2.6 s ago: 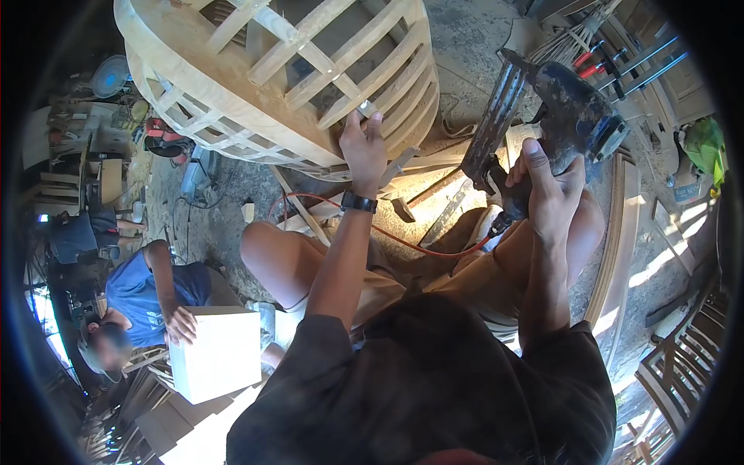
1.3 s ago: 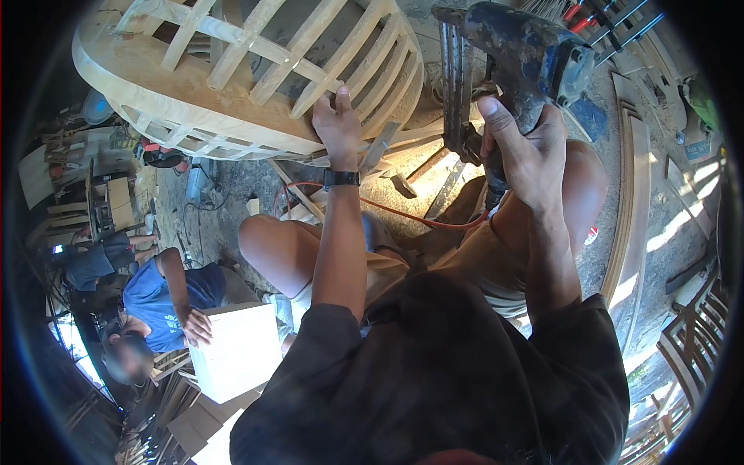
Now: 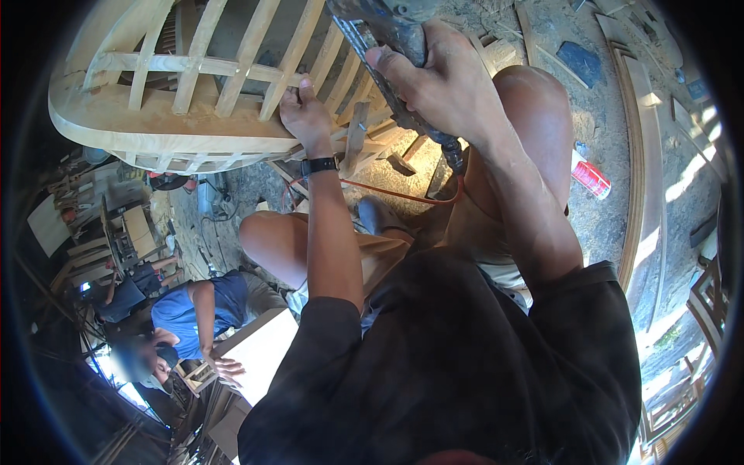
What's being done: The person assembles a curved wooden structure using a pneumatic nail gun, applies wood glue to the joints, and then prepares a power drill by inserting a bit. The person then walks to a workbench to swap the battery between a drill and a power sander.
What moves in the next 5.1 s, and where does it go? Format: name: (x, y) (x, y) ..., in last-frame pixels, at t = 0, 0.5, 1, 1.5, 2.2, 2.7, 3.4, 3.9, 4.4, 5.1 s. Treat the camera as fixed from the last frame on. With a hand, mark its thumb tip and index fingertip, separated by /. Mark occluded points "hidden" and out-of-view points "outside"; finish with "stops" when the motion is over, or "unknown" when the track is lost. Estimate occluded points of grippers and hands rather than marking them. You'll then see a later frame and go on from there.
pneumatic nail gun: (389, 46) (366, 57) (329, 73) (318, 72) (326, 64) (318, 70) (315, 76) (312, 77) (309, 78) (303, 76)
right hand: (369, 54)/(408, 62) (343, 75)/(386, 75) (325, 95)/(345, 77) (308, 83)/(348, 91) (319, 76)/(350, 83) (310, 84)/(344, 87) (310, 90)/(339, 93) (306, 92)/(343, 100) (306, 92)/(341, 102) (297, 94)/(336, 100)

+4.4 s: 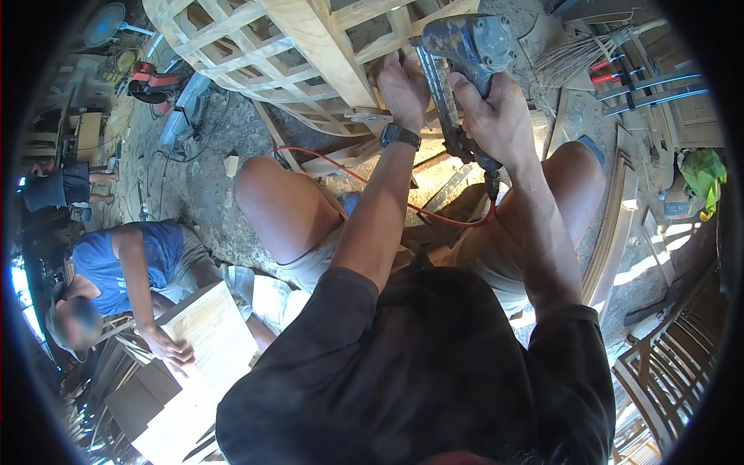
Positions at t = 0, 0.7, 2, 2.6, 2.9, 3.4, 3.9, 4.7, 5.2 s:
pneumatic nail gun: (463, 64) (463, 59) (506, 72) (519, 85) (518, 86) (508, 84) (501, 87) (473, 86) (460, 84)
left hand: (413, 57)/(407, 53) (411, 55)/(407, 59) (406, 59)/(401, 54) (410, 58)/(404, 52) (407, 57)/(401, 54) (403, 54)/(398, 54) (400, 46)/(397, 46) stops
right hand: (455, 74)/(471, 103) (452, 70)/(471, 99) (495, 81)/(496, 90) (507, 86)/(506, 115) (508, 90)/(507, 116) (496, 91)/(498, 121) (495, 101)/(494, 94) (465, 94)/(470, 114) (450, 90)/(458, 103)

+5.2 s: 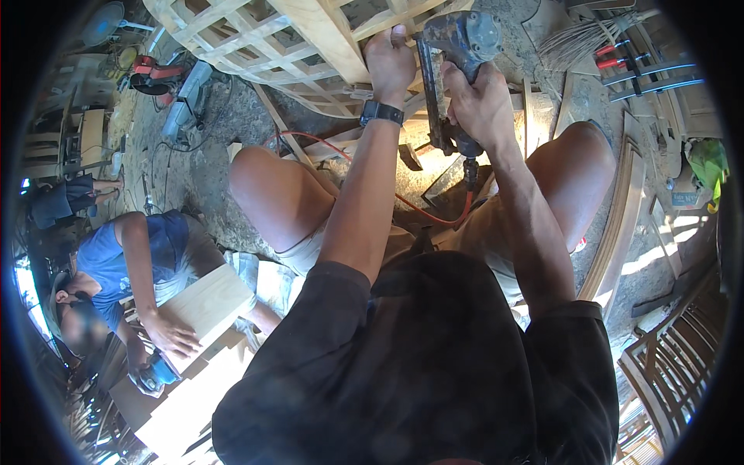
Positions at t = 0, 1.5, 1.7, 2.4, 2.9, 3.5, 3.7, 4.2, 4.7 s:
pneumatic nail gun: (458, 58) (455, 47) (451, 43) (451, 45) (463, 46) (444, 41) (442, 42) (444, 34) (443, 28)
left hand: (400, 25)/(403, 29) (400, 18)/(399, 17) (396, 17)/(396, 16) (396, 18)/(396, 16) (392, 25)/(391, 20) (383, 39)/(383, 19) (383, 40)/(382, 17) (379, 37)/(380, 15) (379, 42)/(375, 16)
right hand: (447, 63)/(457, 78) (445, 53)/(455, 71) (442, 51)/(451, 67) (442, 53)/(453, 65) (451, 55)/(461, 77) (433, 51)/(445, 69) (431, 52)/(445, 71) (433, 46)/(442, 63) (432, 38)/(442, 56)

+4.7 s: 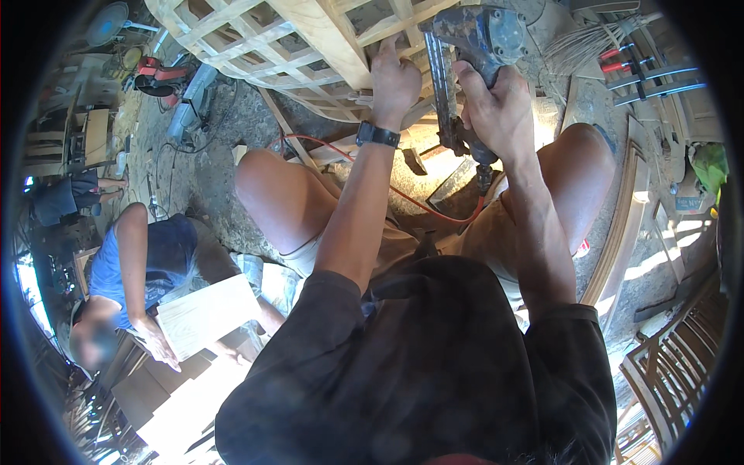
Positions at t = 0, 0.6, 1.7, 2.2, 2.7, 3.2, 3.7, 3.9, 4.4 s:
pneumatic nail gun: (474, 56) (467, 57) (321, 145) (284, 135) (322, 133) (357, 123) stops
left hand: (405, 59)/(400, 30) (418, 85)/(411, 62) (172, 250)/(154, 221) (195, 232)/(183, 218) (205, 205)/(202, 181) (216, 13)/(173, 14) outside outside outside
right hand: (463, 65)/(471, 82) (454, 64)/(468, 89) (335, 168)/(332, 142) (302, 154)/(303, 139) (325, 176)/(323, 163) (516, 135)/(517, 137) (504, 117)/(517, 118) (516, 113)/(517, 116) (512, 102)/(513, 104)

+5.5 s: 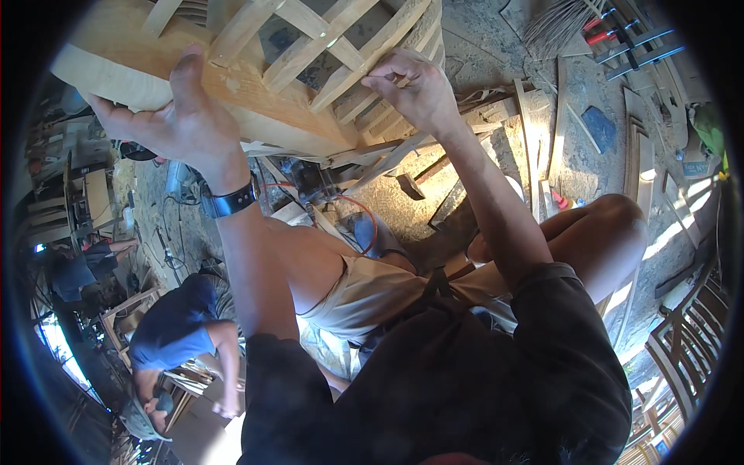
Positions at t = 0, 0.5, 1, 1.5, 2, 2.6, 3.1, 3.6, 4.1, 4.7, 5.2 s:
right hand: (369, 84)/(372, 77) (359, 81)/(370, 71) (364, 78)/(367, 67) (364, 78)/(363, 67) (361, 81)/(362, 68) (450, 32)/(446, 6) (418, 54)/(411, 40) (397, 64)/(396, 61) (362, 84)/(375, 82) (362, 80)/(363, 69) (367, 74)/(366, 66)

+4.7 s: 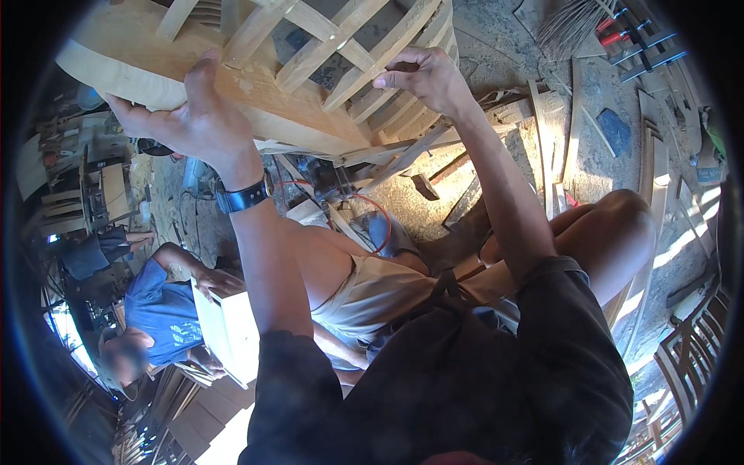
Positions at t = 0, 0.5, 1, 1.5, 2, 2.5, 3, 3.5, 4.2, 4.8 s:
red and white glue bottle: (574, 202) (574, 202) (574, 202) (574, 202) (574, 202) (574, 202) (574, 202) (585, 222) (633, 36) (506, 79)
left hand: (207, 52)/(117, 83) (206, 55)/(113, 84) (207, 52)/(115, 83) (208, 53)/(117, 85) (235, 66)/(225, 13) (230, 47)/(220, 23) (222, 57)/(122, 89) (206, 64)/(107, 93) (226, 62)/(121, 87) (421, 106)/(472, 95)
right hand: (374, 81)/(375, 69) (379, 74)/(378, 66) (378, 82)/(378, 71) (388, 75)/(382, 71) (387, 71)/(381, 69) (466, 50)/(463, 65) (698, 253)/(701, 245) (600, 215)/(588, 213) (649, 43)/(639, 19) (474, 111)/(501, 64)

